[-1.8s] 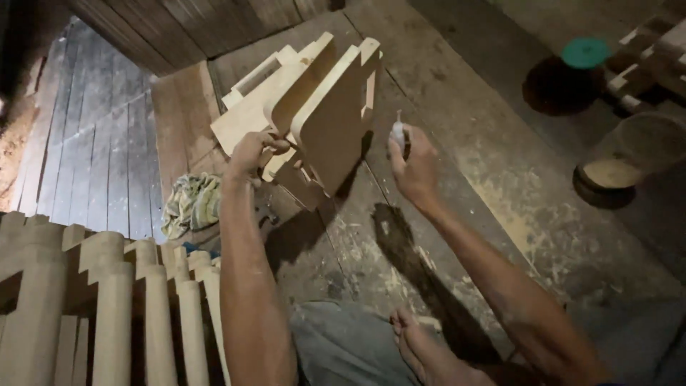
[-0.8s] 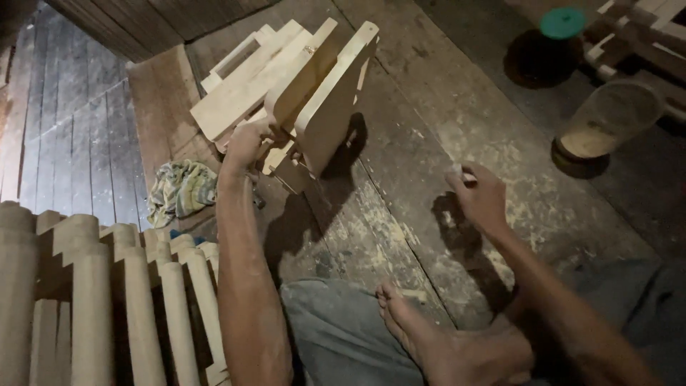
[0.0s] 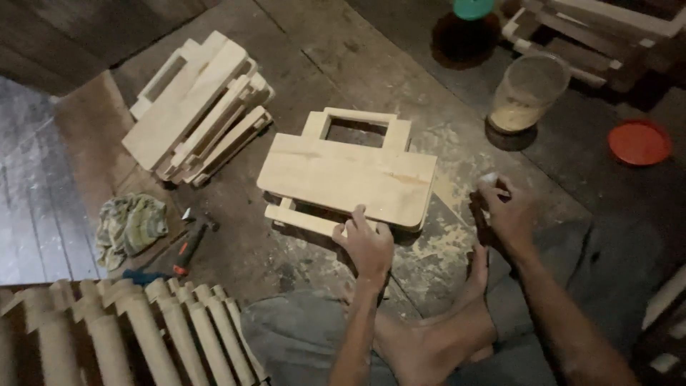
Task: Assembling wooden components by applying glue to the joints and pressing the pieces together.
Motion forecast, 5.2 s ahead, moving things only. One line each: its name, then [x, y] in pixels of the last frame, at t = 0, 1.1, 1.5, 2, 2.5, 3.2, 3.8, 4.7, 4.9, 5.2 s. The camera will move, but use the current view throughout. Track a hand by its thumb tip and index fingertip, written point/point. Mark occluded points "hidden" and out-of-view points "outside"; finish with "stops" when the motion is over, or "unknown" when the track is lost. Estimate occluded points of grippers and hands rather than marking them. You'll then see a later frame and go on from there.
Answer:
small white glue bottle: [491, 182] [440, 206] [437, 208] [426, 220] [396, 240] [346, 239] [347, 238] [370, 235] stops
small wooden block: [373, 290] [373, 290] [373, 290] [373, 290] hidden hidden [378, 284] [382, 233] stops
left hand: [375, 230]/[361, 205] [440, 220]/[432, 228] [435, 213]/[410, 194] [429, 236]/[414, 210] [408, 239]/[395, 226] [350, 233]/[341, 223] [354, 236]/[341, 223] [373, 243]/[362, 218] stops
right hand: [478, 183]/[484, 196] [432, 212]/[434, 199] [433, 214]/[433, 201] [423, 228]/[426, 212] [405, 244]/[400, 229] [360, 295]/[368, 297] [378, 292]/[382, 282] [377, 234]/[384, 228] [379, 231]/[384, 229] [379, 229]/[385, 229]

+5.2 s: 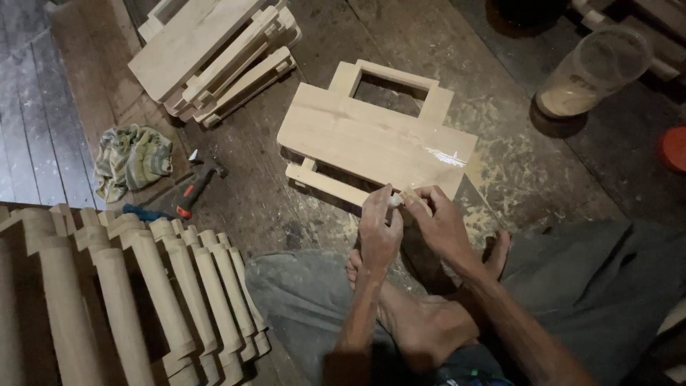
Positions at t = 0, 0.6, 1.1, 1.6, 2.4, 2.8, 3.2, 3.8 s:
small white glue bottle: [394, 200] [390, 201] [388, 198] [389, 198] [408, 203] [474, 197] [500, 194] [613, 140]
small wooden block: [416, 200] [458, 187] [546, 164] [568, 165] [577, 171] stops
left hand: [394, 208]/[390, 185] [397, 203]/[385, 184] [396, 203]/[385, 183] [398, 204]/[386, 184] [418, 209]/[407, 186] [478, 207]/[473, 184] [479, 208]/[473, 181] [379, 182]/[371, 187]
right hand: [407, 197]/[411, 198] [450, 181]/[450, 187] [533, 172]/[542, 167] [550, 169]/[567, 165] [564, 209]/[592, 171] [484, 206]/[484, 194] [494, 192]/[504, 200] [616, 137]/[612, 148]

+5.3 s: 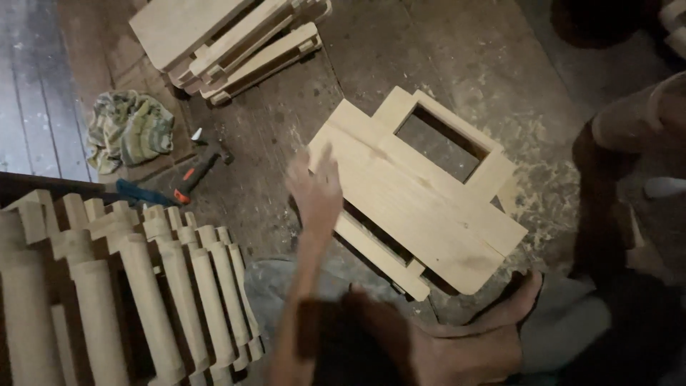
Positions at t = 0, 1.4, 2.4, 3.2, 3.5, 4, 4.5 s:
folded wooden stool: [413, 197] [418, 216] [430, 228] [430, 191] [462, 196] [457, 181] [456, 185]
left hand: [335, 161]/[330, 159] [332, 168]/[328, 172] [326, 193]/[327, 184] [340, 220]/[341, 217] [399, 261]/[405, 241] [382, 243]/[387, 243] [376, 226]/[383, 232]
right hand: [651, 109]/[651, 124] [453, 165]/[459, 178] [355, 215]/[350, 187] [466, 217]/[456, 204] [509, 205]/[503, 184] [413, 277]/[416, 243] [394, 285]/[391, 246]

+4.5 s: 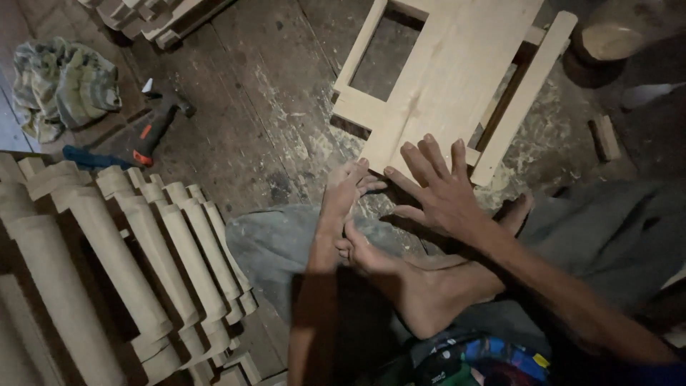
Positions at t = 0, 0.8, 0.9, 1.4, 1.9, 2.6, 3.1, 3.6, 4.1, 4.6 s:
right hand: [392, 212]/[385, 171] [393, 211]/[383, 175] [387, 208]/[378, 171] [388, 205]/[381, 170] [391, 202]/[382, 167] [387, 209]/[381, 169] [386, 203]/[386, 160] [389, 206]/[381, 165] [382, 200]/[374, 163] [379, 195]/[371, 160]

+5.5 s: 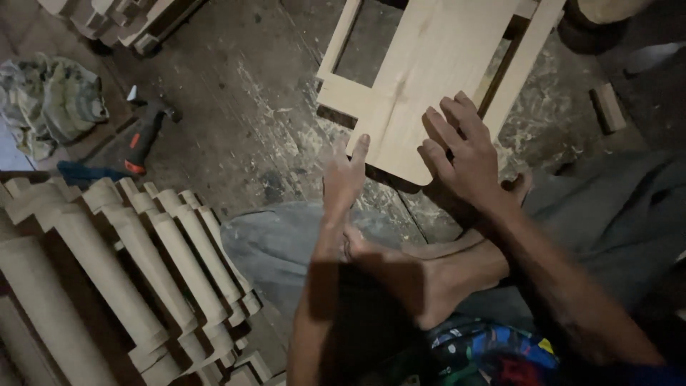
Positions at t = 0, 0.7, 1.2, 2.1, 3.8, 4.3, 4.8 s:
folded wooden stool: [439, 59] [436, 58] [438, 60] [441, 62] [437, 38] [443, 41] [436, 48]
left hand: [362, 133]/[346, 136] [375, 140]/[348, 141] [388, 137]/[349, 135] [386, 143]/[354, 141] [338, 133]/[346, 142] stops

